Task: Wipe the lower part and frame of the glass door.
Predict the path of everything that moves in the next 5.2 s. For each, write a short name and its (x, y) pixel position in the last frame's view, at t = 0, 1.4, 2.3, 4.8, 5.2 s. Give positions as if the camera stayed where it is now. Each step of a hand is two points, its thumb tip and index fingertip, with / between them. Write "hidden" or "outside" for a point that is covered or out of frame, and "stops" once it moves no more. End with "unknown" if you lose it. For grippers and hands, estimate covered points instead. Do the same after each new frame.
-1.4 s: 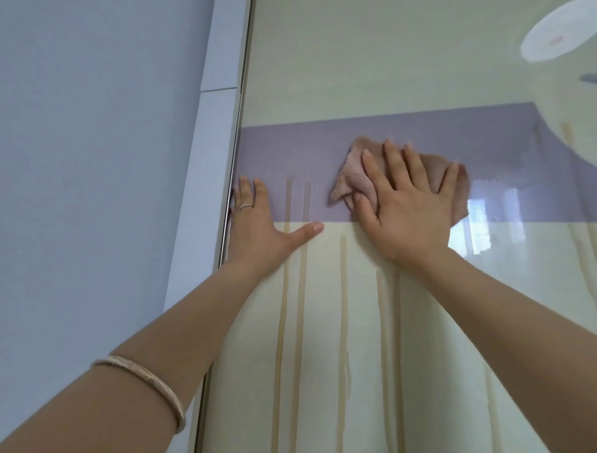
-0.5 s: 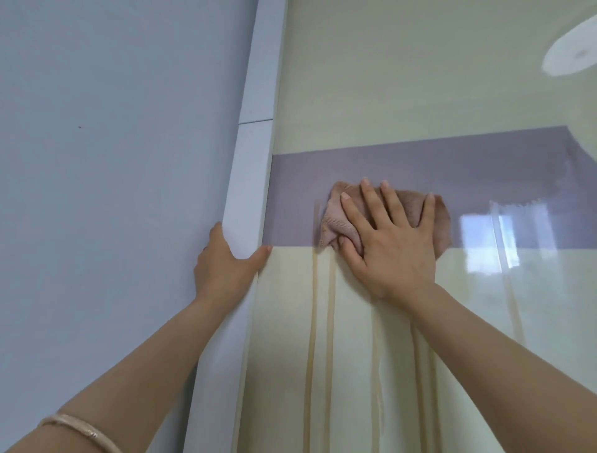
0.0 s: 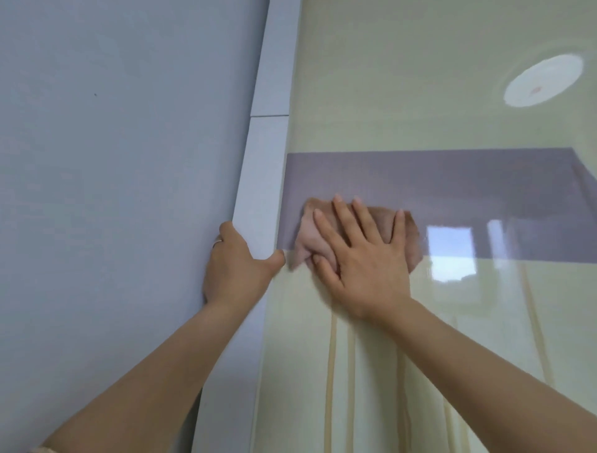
pink cleaning cloth: (356, 235) (352, 228) (338, 262) (350, 362) (347, 401)
left hand: (281, 245)/(238, 233) (269, 236)/(235, 234) (265, 241)/(230, 235) (239, 319)/(214, 328) (236, 321)/(211, 334)
right hand: (315, 253)/(317, 217) (313, 242)/(317, 209) (301, 282)/(298, 242) (310, 380)/(303, 326) (319, 398)/(306, 348)

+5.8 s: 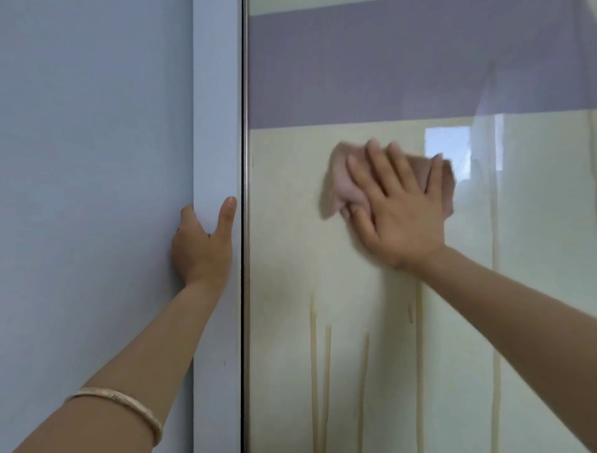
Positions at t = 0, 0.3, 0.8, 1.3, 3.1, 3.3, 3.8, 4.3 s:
pink cleaning cloth: (390, 182) (348, 238) (369, 189) (385, 164) (363, 333) (349, 266) (306, 285) (324, 316)
left hand: (228, 197)/(208, 211) (227, 195)/(206, 207) (232, 194)/(206, 205) (229, 194)/(205, 203) (238, 270)/(211, 279) (240, 276)/(214, 288) (233, 286)/(212, 291) (233, 287)/(211, 298)
right hand: (350, 203)/(349, 160) (327, 261)/(311, 227) (335, 208)/(329, 167) (340, 186)/(343, 145) (323, 343)/(317, 296) (305, 281)/(311, 240) (275, 304)/(272, 263) (291, 341)/(289, 302)

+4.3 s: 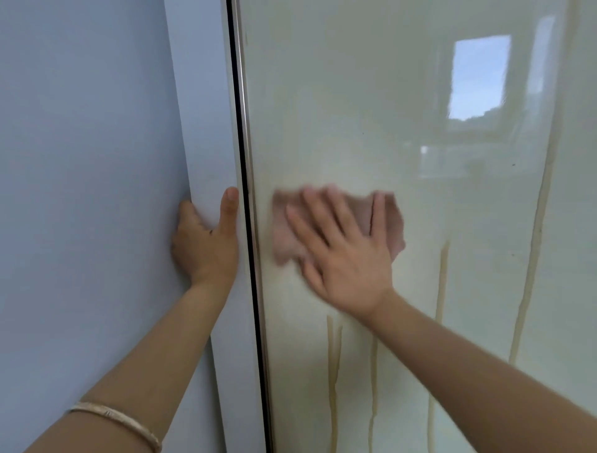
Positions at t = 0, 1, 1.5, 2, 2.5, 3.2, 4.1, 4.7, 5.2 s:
pink cleaning cloth: (338, 227) (419, 272) (430, 252) (400, 237) (361, 239) (359, 328) (368, 381) (409, 343) (430, 340)
left hand: (233, 190)/(213, 211) (233, 191)/(210, 212) (232, 190)/(207, 215) (230, 191)/(209, 217) (228, 193)/(213, 221) (247, 334)/(232, 328) (251, 339)/(233, 341) (246, 335)/(227, 349) (244, 331)/(228, 337)
right hand: (303, 252)/(299, 214) (371, 286)/(383, 238) (378, 266)/(395, 218) (350, 253)/(359, 206) (318, 256)/(321, 211) (322, 340)/(322, 299) (339, 391)/(332, 353) (368, 350)/(375, 309) (383, 344)/(397, 302)

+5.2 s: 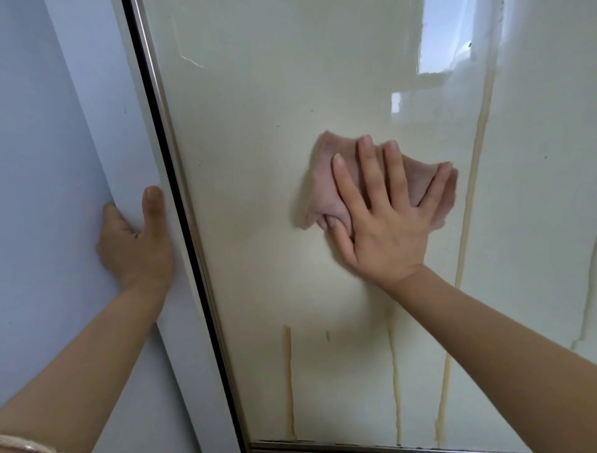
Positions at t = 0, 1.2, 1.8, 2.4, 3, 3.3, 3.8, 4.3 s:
pink cleaning cloth: (382, 185) (314, 358) (322, 375) (319, 323) (346, 351) (373, 310) (369, 328) (345, 345)
left hand: (152, 187)/(145, 213) (182, 297)/(174, 288) (188, 303)/(176, 312) (187, 304)/(174, 318) (188, 306)/(174, 314) (190, 305)/(176, 318) (190, 305)/(176, 317) (192, 314)/(174, 309)
right hand: (329, 201)/(342, 147) (292, 373)/(275, 342) (303, 387)/(284, 360) (290, 335)/(284, 303) (316, 364)/(308, 330) (334, 322)/(338, 283) (332, 340)/(332, 305) (313, 356)/(309, 324)

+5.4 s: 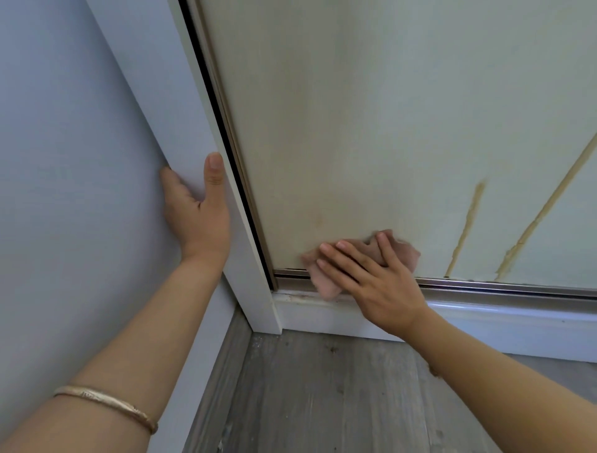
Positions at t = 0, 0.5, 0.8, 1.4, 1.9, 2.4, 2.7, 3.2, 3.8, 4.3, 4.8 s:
pink cleaning cloth: (360, 263) (369, 269) (366, 271) (411, 216) (430, 217) (437, 216) (431, 181) (421, 233) (352, 247) (350, 268) (375, 275)
right hand: (361, 273)/(324, 247) (368, 280)/(332, 254) (364, 281)/(330, 253) (387, 229)/(372, 195) (399, 232)/(392, 194) (402, 233)/(402, 194) (394, 193)/(397, 146) (395, 246)/(385, 211) (349, 251)/(319, 225) (353, 275)/(318, 250) (381, 282)/(344, 257)

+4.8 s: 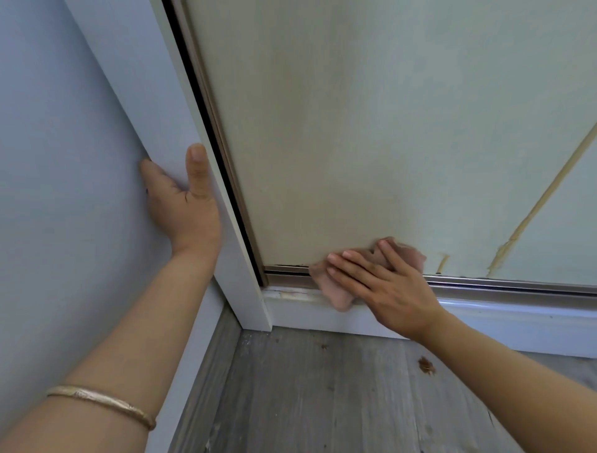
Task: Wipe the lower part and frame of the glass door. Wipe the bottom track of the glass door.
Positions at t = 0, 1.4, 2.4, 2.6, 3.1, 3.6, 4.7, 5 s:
pink cleaning cloth: (366, 272) (432, 282) (361, 274) (359, 277) (354, 277) (363, 281) (421, 282) (449, 286)
left hand: (197, 151)/(177, 181) (190, 150)/(175, 177) (189, 152)/(176, 172) (193, 148)/(177, 170) (191, 149)/(176, 169) (193, 146)/(179, 170) (189, 152)/(175, 177) (188, 148)/(176, 171)
right hand: (371, 279)/(334, 254) (430, 299)/(398, 264) (362, 285)/(329, 256) (364, 288)/(331, 260) (359, 287)/(328, 258) (365, 292)/(335, 263) (427, 296)/(390, 263) (450, 298)/(419, 265)

